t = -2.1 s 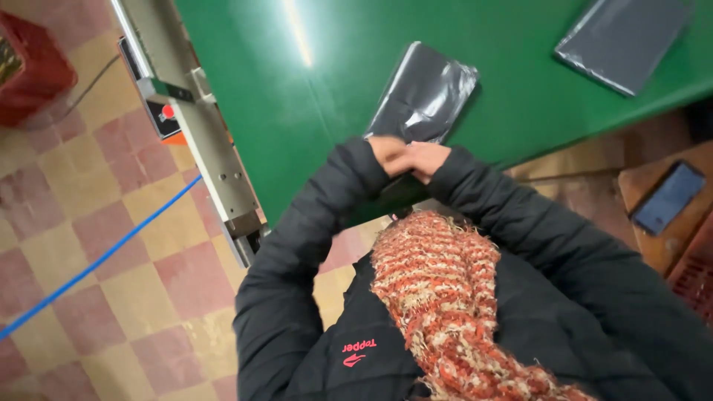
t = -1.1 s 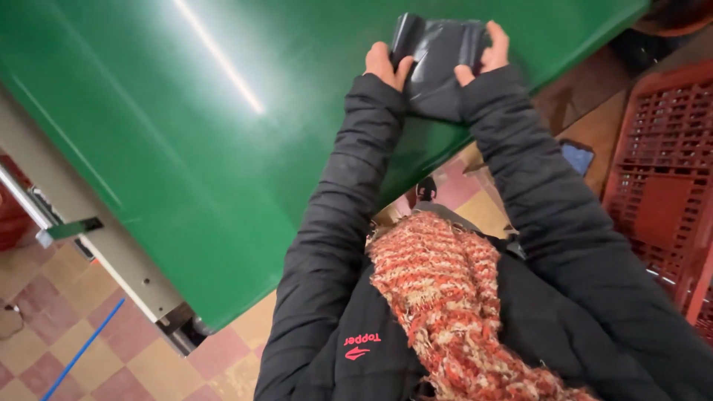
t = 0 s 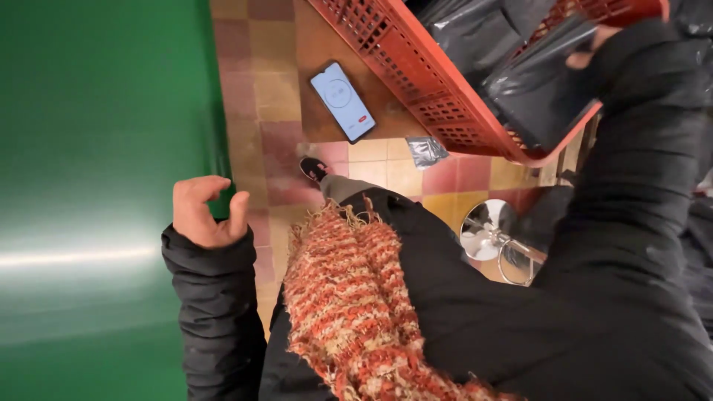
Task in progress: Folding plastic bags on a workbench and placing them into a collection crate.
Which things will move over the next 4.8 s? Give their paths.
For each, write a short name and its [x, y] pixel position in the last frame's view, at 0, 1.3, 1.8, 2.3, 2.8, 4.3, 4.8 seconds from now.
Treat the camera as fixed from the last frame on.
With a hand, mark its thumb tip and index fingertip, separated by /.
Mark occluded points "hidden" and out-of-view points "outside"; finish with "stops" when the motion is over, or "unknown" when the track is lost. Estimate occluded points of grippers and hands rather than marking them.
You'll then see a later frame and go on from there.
dark gray plastic bag: hidden outside outside outside outside [71, 364] outside
dark gray plastic bag: hidden outside outside outside outside outside [47, 389]
left hand: [246, 187]/[222, 182] [238, 247]/[222, 234] [140, 367]/[126, 357] [14, 272]/[2, 275] [65, 257]/[72, 209] [138, 239]/[127, 249] [196, 371]/[139, 384]
right hand: [382, 120]/[360, 86] [279, 182]/[241, 170] [168, 206]/[153, 200] [11, 121]/outside [9, 152]/outside [202, 151]/[193, 147] [149, 337]/[131, 327]

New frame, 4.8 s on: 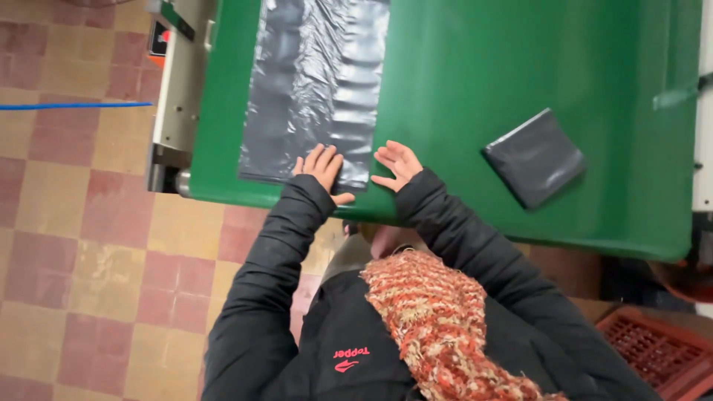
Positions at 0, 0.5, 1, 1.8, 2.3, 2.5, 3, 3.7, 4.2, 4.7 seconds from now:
dark gray plastic bag: [315, 84] [319, 112] [338, 130] [361, 124] [343, 120] [348, 119] [353, 147] [352, 142] [495, 132] [517, 117]
left hand: [351, 199]/[337, 154] [345, 198]/[343, 191] [264, 201]/[269, 192] [296, 52]/[288, 48] [258, 76]/[308, 84] [269, 92]/[285, 85] [309, 191]/[313, 189] [332, 123]/[320, 113] [472, 103]/[462, 96] [515, 99]/[495, 86]
right hand: [400, 162]/[392, 144] [367, 191]/[358, 169] [410, 209]/[406, 195] [396, 74]/[410, 47] [381, 112]/[374, 103] [382, 141]/[374, 132] [323, 198]/[315, 185] [366, 154]/[366, 148] [510, 140]/[552, 118] [538, 126]/[584, 104]

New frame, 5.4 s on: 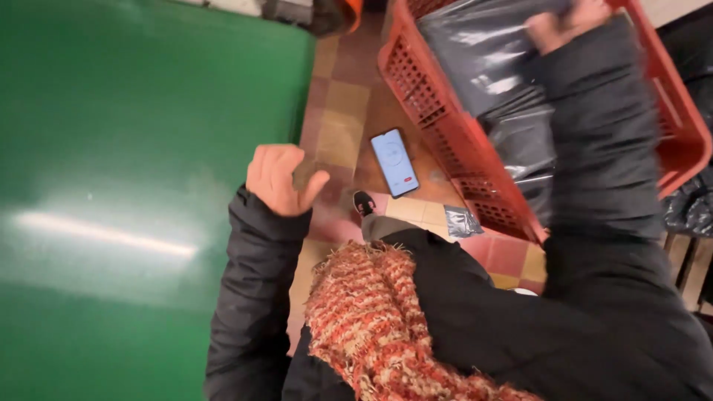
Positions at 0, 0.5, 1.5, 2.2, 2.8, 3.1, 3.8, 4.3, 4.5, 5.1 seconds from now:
dark gray plastic bag: [488, 53] [503, 16] hidden hidden hidden hidden hidden hidden hidden hidden
dark gray plastic bag: hidden hidden [122, 202] [164, 153] [161, 210] [163, 234] [177, 166] [178, 157] [175, 174] [239, 175]
left hand: [326, 170]/[298, 152] [317, 199]/[301, 191] [294, 239]/[267, 229] [289, 242]/[247, 220] [261, 274]/[252, 275] [180, 290]/[180, 276] [132, 199]/[93, 200] [122, 231]/[146, 180] [189, 229]/[144, 220] [231, 202]/[257, 200]
right hand: [532, 26]/[543, 0] [527, 11]/outside outside [275, 94]/[288, 68] [307, 91]/[293, 87] [335, 92]/[288, 76] [164, 65]/[134, 33] [250, 98]/[235, 103] [263, 101]/[245, 104] [293, 182]/[287, 177]

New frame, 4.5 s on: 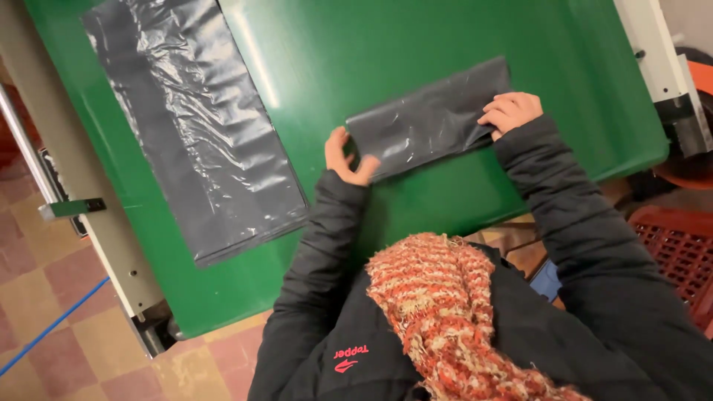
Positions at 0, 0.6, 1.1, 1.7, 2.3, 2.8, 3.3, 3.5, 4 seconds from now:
dark gray plastic bag: [429, 120] [437, 155] [439, 165] [412, 172] stops
dark gray plastic bag: [195, 125] [195, 125] [195, 125] [203, 153] [222, 174] [273, 134] [260, 133] [262, 128] [263, 145]
left hand: [372, 158]/[353, 128] [401, 167]/[413, 181] [406, 152]/[390, 156] [272, 227]/[257, 202] [210, 282]/[209, 273] [201, 104]/[194, 99] [205, 109]/[197, 101] [217, 107]/[255, 112] [211, 155]/[206, 132]
right hand: [497, 127]/[486, 119] [438, 192]/[432, 186] [482, 171]/[477, 168] [311, 174]/[303, 157] [331, 243]/[329, 234] [301, 86]/[308, 62] [292, 86]/[295, 68] [282, 84]/[283, 67] [308, 155]/[299, 151]

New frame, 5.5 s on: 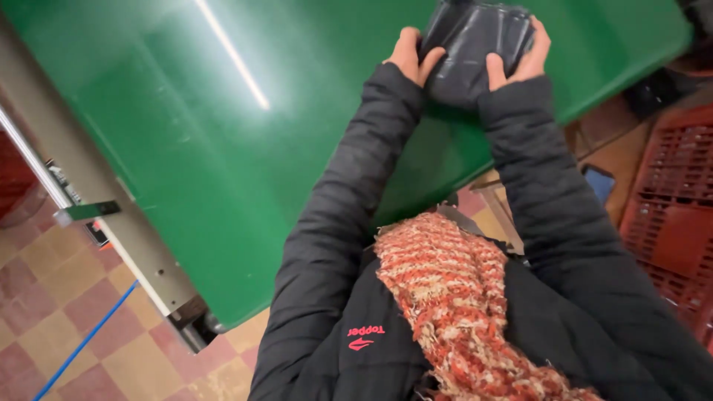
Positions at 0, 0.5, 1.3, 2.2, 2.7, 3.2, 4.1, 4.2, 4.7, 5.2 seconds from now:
dark gray plastic bag: [474, 53] [452, 76] outside [657, 203] hidden hidden hidden hidden hidden hidden
dark gray plastic bag: hidden hidden hidden [431, 92] [431, 92] [417, 65] [463, 56] [463, 57] [465, 29] [478, 34]
left hand: [437, 53]/[415, 42] [425, 71]/[402, 61] [677, 181]/[706, 165] [650, 222]/[640, 205] [648, 194]/[641, 176] [430, 173]/[433, 147] [385, 41]/[382, 39] [385, 35]/[372, 22] [427, 34]/[411, 16] [361, 56]/[396, 50]
right hand: [489, 59]/[529, 24] [469, 79]/[506, 32] outside [665, 185]/[676, 178] [633, 148]/[657, 150] [587, 147]/[601, 124] outside outside outside [543, 46]/[537, 41]

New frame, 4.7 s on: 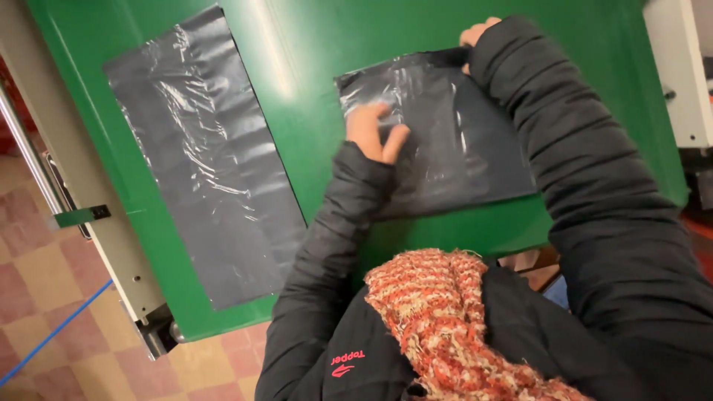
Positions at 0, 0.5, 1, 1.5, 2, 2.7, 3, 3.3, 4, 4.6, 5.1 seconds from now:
dark gray plastic bag: [435, 134] [445, 143] [456, 164] [441, 183] [432, 221] stops
dark gray plastic bag: [204, 156] [204, 156] [204, 156] [204, 156] [204, 156] [208, 205] [214, 225] [246, 217] [305, 154] [281, 174] [274, 199]
left hand: [400, 130]/[388, 109] [340, 130]/[376, 124] [411, 214]/[408, 207] [409, 178]/[392, 177] [368, 231]/[341, 203] [250, 261]/[247, 247] [227, 301]/[214, 284] [213, 302]/[208, 294] [231, 111]/[223, 106] [176, 157]/[231, 141] [242, 235]/[237, 224]
right hand: [466, 75]/[468, 50] [507, 151]/[501, 148] [434, 208]/[425, 191] [459, 191]/[450, 174] [412, 233]/[411, 218] [286, 249]/[261, 227] [295, 239]/[282, 236] [357, 252]/[349, 242] [328, 99]/[330, 65] [333, 173]/[324, 173] [330, 212]/[316, 206]

